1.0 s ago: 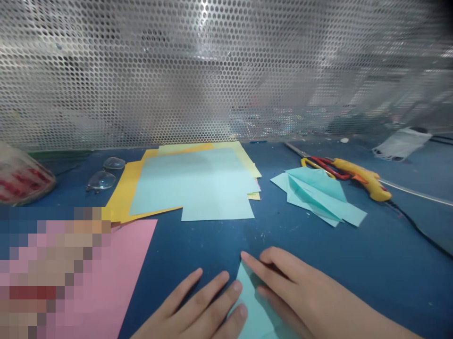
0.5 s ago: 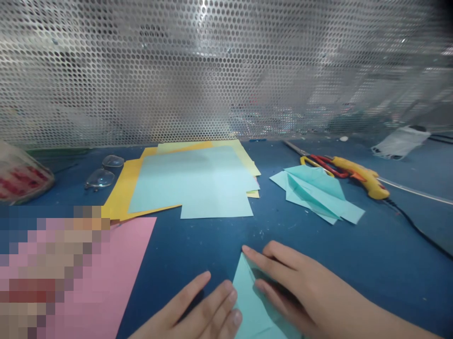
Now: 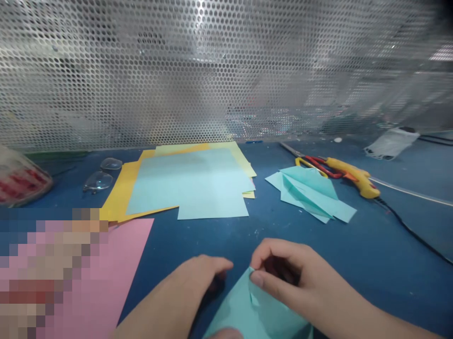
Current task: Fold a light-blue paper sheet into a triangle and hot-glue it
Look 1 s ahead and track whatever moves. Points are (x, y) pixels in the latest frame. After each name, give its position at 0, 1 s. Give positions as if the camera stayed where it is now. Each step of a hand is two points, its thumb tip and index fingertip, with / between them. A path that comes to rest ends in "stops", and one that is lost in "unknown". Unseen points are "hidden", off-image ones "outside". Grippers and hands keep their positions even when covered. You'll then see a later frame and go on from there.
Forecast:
left hand: (231, 315)/(231, 272) (227, 269)/(211, 307)
right hand: (247, 277)/(255, 283) (247, 242)/(275, 267)

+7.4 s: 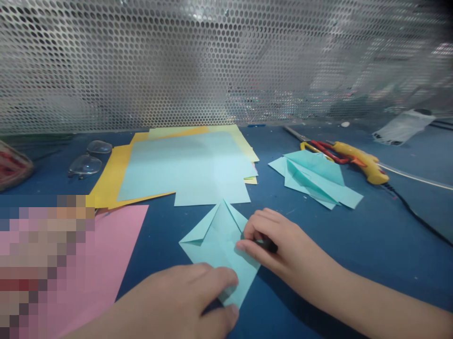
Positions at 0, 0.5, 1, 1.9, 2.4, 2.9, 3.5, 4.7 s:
left hand: (224, 314)/(234, 317) (225, 317)/(235, 314) (223, 319)/(238, 303) (202, 334)/(235, 313) (210, 327)/(241, 310) (192, 312)/(241, 307) outside/(227, 296) (203, 322)/(243, 298)
right hand: (243, 238)/(256, 252) (244, 239)/(255, 251) (243, 239)/(252, 251) (244, 236)/(253, 251) (243, 238)/(253, 250) (234, 259)/(251, 251) (241, 241)/(254, 252) (265, 242)/(265, 240)

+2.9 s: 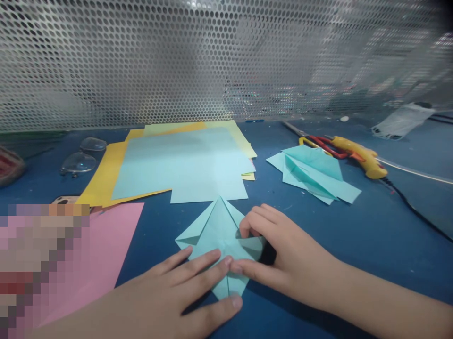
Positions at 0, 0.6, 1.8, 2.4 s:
left hand: (188, 309)/(237, 303) (193, 338)/(224, 292) (200, 318)/(239, 294) (198, 315)/(243, 295)
right hand: (231, 256)/(247, 247) (238, 237)/(251, 249) (262, 238)/(262, 236) (272, 223)/(262, 241)

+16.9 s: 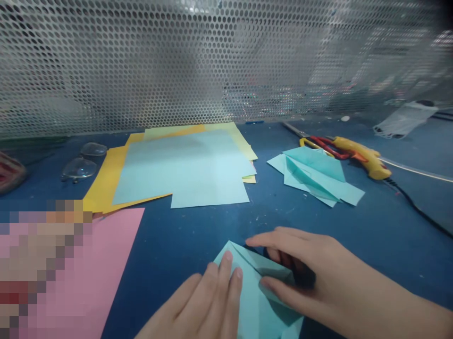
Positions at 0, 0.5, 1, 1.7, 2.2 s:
right hand: (271, 273)/(245, 258) outside/(225, 286) (280, 335)/(222, 291) outside/(223, 272) (255, 321)/(228, 260)

